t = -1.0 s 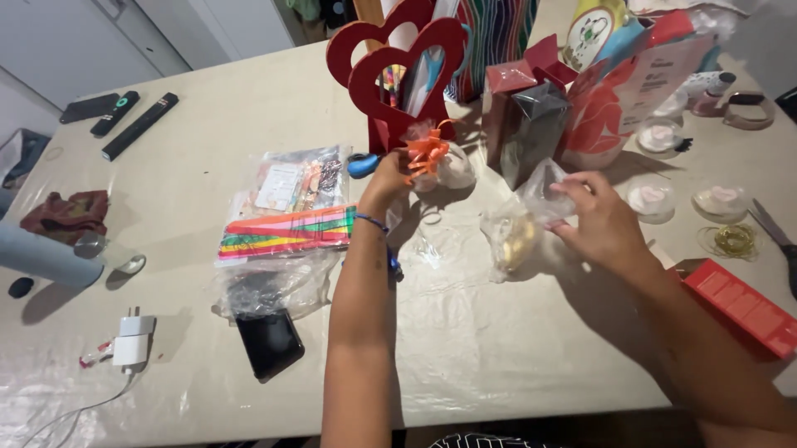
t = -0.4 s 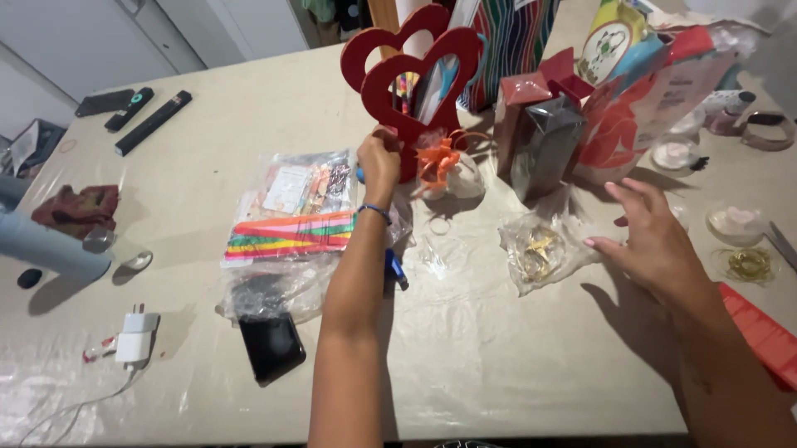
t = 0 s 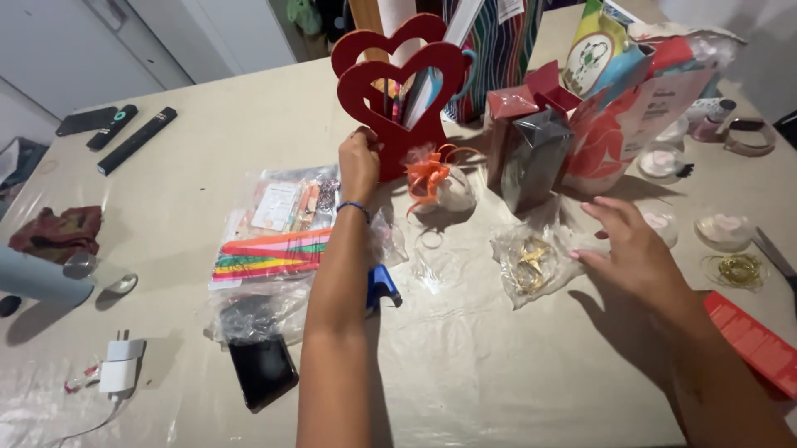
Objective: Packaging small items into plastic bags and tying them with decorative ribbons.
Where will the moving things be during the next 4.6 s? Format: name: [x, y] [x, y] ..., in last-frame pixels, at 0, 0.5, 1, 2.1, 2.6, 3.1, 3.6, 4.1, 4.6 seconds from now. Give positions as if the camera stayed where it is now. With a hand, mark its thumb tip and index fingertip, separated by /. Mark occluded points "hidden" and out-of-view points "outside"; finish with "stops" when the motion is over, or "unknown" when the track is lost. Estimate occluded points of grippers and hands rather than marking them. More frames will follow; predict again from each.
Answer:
small pouch tied with orange ribbon: [440, 184] [443, 182] [406, 185] [375, 186] [382, 183] stops
clear plastic bag with gold ribbons: [536, 259] [536, 259] [536, 259] [536, 259] [542, 259] [567, 236] [560, 236] [541, 256] [562, 235]
left hand: [369, 152]/[374, 146] [443, 172]/[423, 153] [389, 150]/[387, 160] [369, 146]/[348, 142] [517, 269]/[523, 279] [557, 297]/[569, 254] [534, 311]/[541, 262] [492, 262]/[495, 231] [526, 259]/[511, 180]
right hand: [576, 256]/[585, 206] [566, 263]/[572, 219] [565, 262]/[570, 217] [561, 263]/[567, 221] [557, 262]/[561, 228] [548, 300]/[550, 268] [529, 295]/[539, 253] [588, 242]/[597, 217] [585, 220]/[589, 218]

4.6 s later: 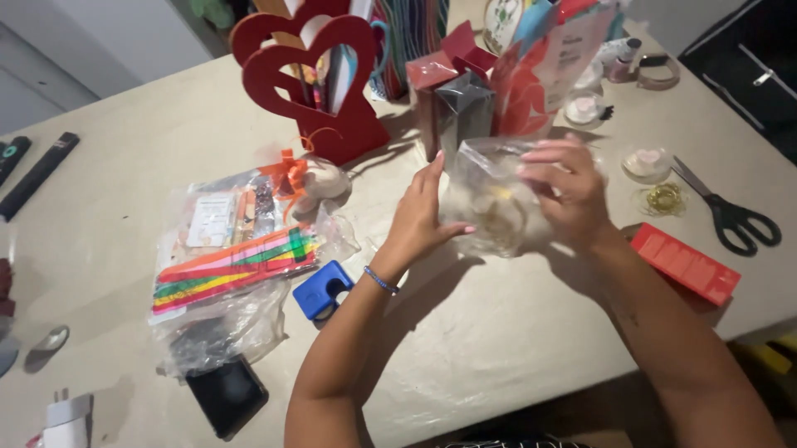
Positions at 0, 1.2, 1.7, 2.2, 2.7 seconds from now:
clear plastic bag with gold ribbons: [498, 199] [409, 186] [338, 140] [338, 149] [333, 133]
left hand: [471, 229]/[440, 152] [366, 171]/[364, 166] [333, 156]/[325, 146] [344, 166]/[344, 160] [375, 170]/[362, 155]
right hand: [518, 179]/[522, 177] [505, 237]/[499, 212] [503, 246]/[497, 222] [506, 256]/[501, 229] [633, 283]/[659, 221]

